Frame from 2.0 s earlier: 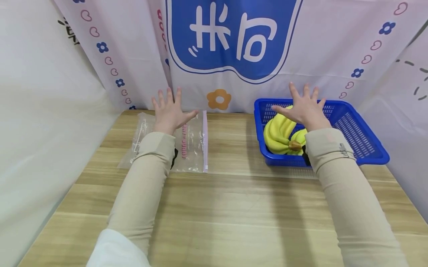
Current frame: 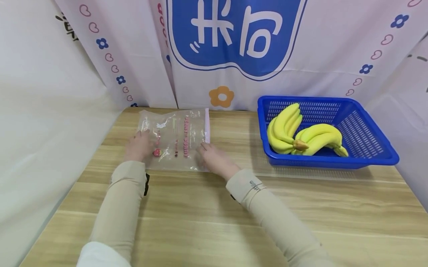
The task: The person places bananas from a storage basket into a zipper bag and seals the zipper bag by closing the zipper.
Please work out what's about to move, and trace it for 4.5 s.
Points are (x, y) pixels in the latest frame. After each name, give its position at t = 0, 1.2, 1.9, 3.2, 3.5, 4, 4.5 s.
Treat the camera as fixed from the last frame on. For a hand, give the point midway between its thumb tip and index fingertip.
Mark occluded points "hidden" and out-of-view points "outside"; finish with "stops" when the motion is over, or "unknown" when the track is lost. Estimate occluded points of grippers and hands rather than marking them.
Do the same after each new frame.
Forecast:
clear zipper bag: (171, 141) (174, 142) (180, 143) (193, 143) stops
left hand: (148, 136) (156, 140) (164, 140) (177, 142) stops
right hand: (193, 155) (195, 161) (201, 163) (219, 154) (229, 151) (227, 156) (224, 157)

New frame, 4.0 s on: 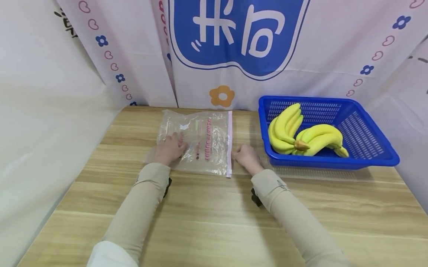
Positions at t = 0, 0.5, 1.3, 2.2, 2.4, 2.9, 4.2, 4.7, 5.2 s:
clear zipper bag: (193, 142) (192, 144) (192, 146) (190, 142) (191, 140) (189, 144) (219, 116) (218, 118) (224, 119)
left hand: (177, 142) (177, 142) (177, 143) (174, 123) (182, 111) (207, 110) (186, 98) (196, 100) (193, 107)
right hand: (228, 156) (225, 157) (221, 152) (220, 138) (216, 134) (209, 132) (253, 103) (237, 105) (244, 102)

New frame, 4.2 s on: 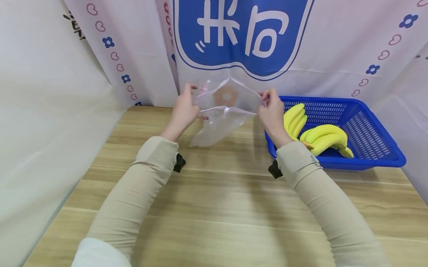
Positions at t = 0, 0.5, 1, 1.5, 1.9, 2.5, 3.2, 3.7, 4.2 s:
left hand: (190, 98) (200, 100) (197, 107) (199, 105) (201, 96) (201, 92) (198, 92) stops
right hand: (256, 103) (241, 105) (247, 102) (247, 104) (250, 94) (242, 99) (313, 111) (328, 133) (327, 134)

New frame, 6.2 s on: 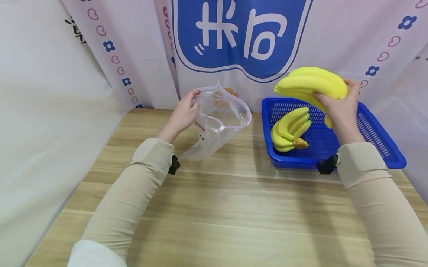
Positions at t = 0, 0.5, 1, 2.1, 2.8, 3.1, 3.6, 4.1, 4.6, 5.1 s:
yellow banana bunch: (313, 84) (273, 80) (252, 90) (244, 96) (238, 108) (233, 113) (228, 122) (213, 132) stops
left hand: (194, 96) (193, 97) (196, 98) (202, 97) (206, 97) (207, 96) (209, 96) (205, 94) (201, 94) (200, 95)
right hand: (321, 85) (280, 80) (259, 88) (254, 90) (248, 99) (244, 101) (239, 102) (250, 99) (283, 111) (284, 123)

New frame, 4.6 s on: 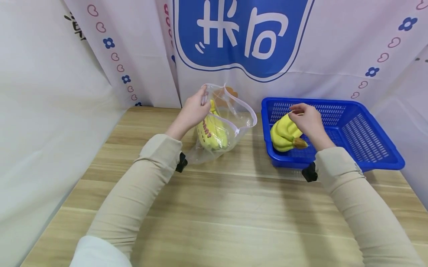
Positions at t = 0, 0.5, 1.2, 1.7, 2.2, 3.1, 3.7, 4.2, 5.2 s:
yellow banana bunch with brown stem: (286, 133) (284, 131) (284, 130) (285, 131) (286, 129) (291, 120) (290, 102) (281, 92) (254, 112)
right hand: (283, 111) (284, 122) (280, 129) (280, 134) (279, 138) (283, 130) (285, 113) (279, 107) (260, 120)

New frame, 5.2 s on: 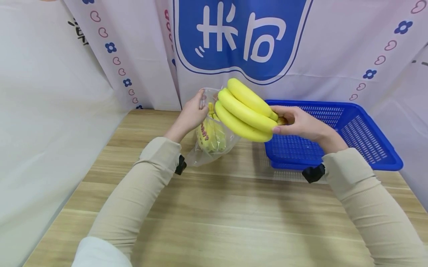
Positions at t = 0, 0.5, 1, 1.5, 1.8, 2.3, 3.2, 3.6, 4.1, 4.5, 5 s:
clear zipper bag: (216, 129) (216, 129) (213, 130) (214, 129) (213, 129) (213, 128) (211, 126) stops
yellow banana bunch: (211, 135) (211, 135) (209, 138) (210, 138) (209, 138) (209, 138) (206, 136) (205, 137) (201, 137) stops
yellow banana bunch with brown stem: (245, 112) (243, 112) (238, 119) (239, 119) (236, 118) (233, 117) (227, 115) (223, 116) (220, 117) (219, 116) (215, 125)
right hand: (259, 122) (256, 121) (252, 124) (250, 116) (251, 114) (244, 107) (237, 101) (231, 104) (225, 110) (228, 114) (226, 115)

